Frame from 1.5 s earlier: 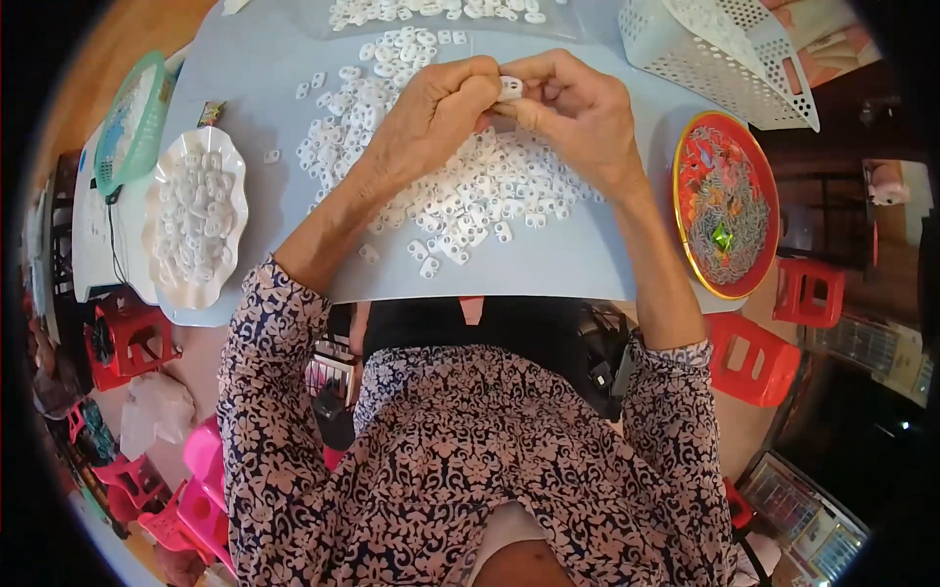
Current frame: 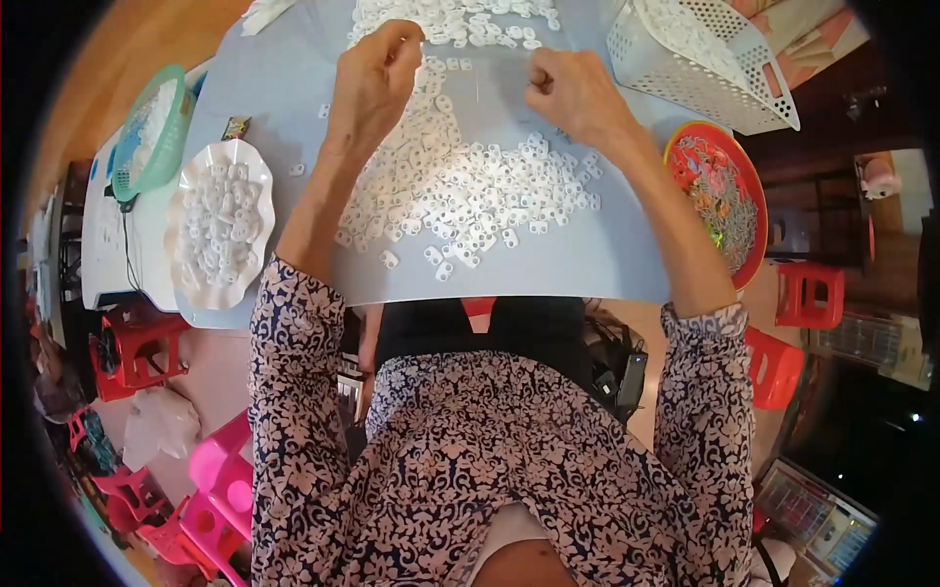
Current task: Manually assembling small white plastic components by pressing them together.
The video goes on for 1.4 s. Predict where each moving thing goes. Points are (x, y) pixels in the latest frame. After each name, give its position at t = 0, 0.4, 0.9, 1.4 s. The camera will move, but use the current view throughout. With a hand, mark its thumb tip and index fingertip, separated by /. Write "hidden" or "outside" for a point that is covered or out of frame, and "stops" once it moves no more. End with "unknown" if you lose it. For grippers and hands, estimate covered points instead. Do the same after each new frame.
left hand: (412, 42)/(422, 44) (438, 66)/(440, 65) (462, 71)/(471, 64) (444, 83)/(455, 79)

